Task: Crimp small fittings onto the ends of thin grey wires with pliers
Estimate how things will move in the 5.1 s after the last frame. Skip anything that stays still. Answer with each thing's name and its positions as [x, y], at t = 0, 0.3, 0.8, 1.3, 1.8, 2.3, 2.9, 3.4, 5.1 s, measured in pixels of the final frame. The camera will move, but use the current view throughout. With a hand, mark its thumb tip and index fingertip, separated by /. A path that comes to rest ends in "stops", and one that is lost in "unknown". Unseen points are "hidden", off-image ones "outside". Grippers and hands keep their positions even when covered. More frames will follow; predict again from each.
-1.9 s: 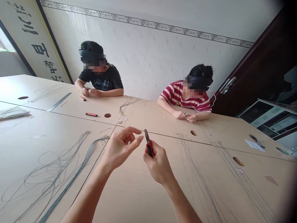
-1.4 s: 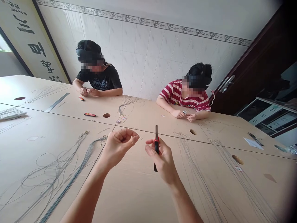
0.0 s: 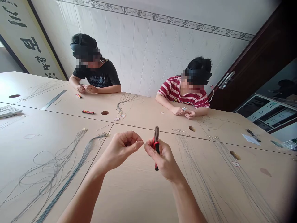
red and black pliers: [157, 145] [157, 145] [155, 148] [159, 147] [158, 147] [161, 146] [160, 146] [162, 145] [186, 145]
thin grey wire: [144, 144] [145, 143] [146, 144] [148, 144] [148, 144] [149, 144] [148, 144] [150, 143] [151, 178]
left hand: [143, 141]/[140, 149] [143, 141]/[141, 147] [145, 142]/[143, 148] [145, 143]/[143, 148] [145, 144]/[143, 149] [146, 142]/[145, 148] stops
right hand: [145, 145]/[149, 153] [145, 145]/[148, 151] [150, 146]/[152, 150] [150, 145]/[155, 152] [150, 146]/[154, 153] [151, 146]/[155, 152] [151, 146]/[154, 153] [152, 144]/[156, 152] [174, 145]/[175, 150]

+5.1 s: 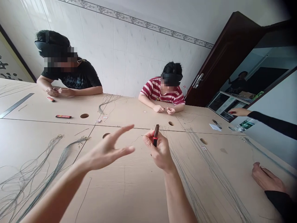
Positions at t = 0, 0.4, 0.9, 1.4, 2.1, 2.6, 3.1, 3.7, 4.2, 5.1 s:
red and black pliers: [155, 136] [168, 132] [162, 135] [167, 133] [152, 135] [152, 135] [151, 135] [150, 136] [149, 135] [142, 136]
thin grey wire: [125, 168] [145, 141] [125, 156] [140, 166] [127, 158] [133, 153] [134, 152] [130, 153] [130, 153] [132, 151]
right hand: [145, 137]/[147, 142] [157, 129]/[158, 135] [151, 131]/[152, 138] [157, 129]/[157, 135] [142, 133]/[143, 139] [143, 132]/[144, 138] [141, 132]/[144, 139] [141, 133]/[143, 138] [140, 133]/[142, 137] [140, 139]/[140, 140]

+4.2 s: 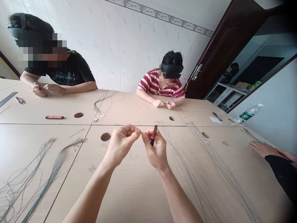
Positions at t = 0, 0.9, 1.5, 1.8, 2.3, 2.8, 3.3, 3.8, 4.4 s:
red and black pliers: [153, 136] [144, 136] [145, 136] [143, 137] [140, 139] [144, 141] [146, 143] [147, 146] [145, 146]
thin grey wire: [133, 159] [135, 155] [135, 160] [133, 163] [132, 163] [124, 165] [124, 169] [123, 170] [122, 173]
left hand: [141, 131]/[138, 138] [139, 129]/[138, 133] [140, 137]/[128, 145] [136, 141]/[122, 150] [133, 140]/[124, 152] [130, 139]/[130, 143] [130, 142]/[131, 146] [130, 144]/[130, 151] [131, 140]/[129, 148]
right hand: [143, 134]/[146, 139] [142, 139]/[142, 141] [142, 140]/[147, 145] [141, 142]/[146, 147] [138, 143]/[141, 148] [135, 146]/[134, 145] [135, 144]/[139, 150] stops

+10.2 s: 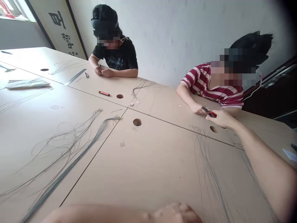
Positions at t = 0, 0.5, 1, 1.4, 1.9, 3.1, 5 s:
red and black pliers: [210, 113] [149, 118] [135, 120] [135, 123] [135, 122] [104, 117] [277, 44]
left hand: outside [106, 119]/[104, 117] [105, 119]/[102, 118] [124, 114]/[120, 111] [105, 113]/[104, 111] [97, 120]/[95, 119] [102, 125]/[106, 120]
right hand: [206, 118]/[208, 119] [146, 123]/[148, 123] [129, 123]/[130, 123] [129, 125]/[131, 127] [130, 126]/[132, 126] [103, 121]/[108, 119] [255, 50]/[270, 53]

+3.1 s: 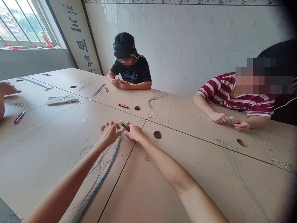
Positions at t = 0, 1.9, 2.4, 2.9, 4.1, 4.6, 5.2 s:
red and black pliers: [126, 128] outside outside outside [246, 155] [233, 154] [231, 157]
thin grey wire: hidden [210, 123] [231, 146] [273, 194] [220, 201] [217, 196] [219, 200]
left hand: [121, 131]/[119, 130] [125, 136]/[128, 131] [125, 136]/[128, 133] [124, 123]/[124, 126] [211, 145]/[207, 154] [211, 147]/[206, 156] [216, 149]/[209, 158]
right hand: [125, 132]/[129, 130] outside unknown

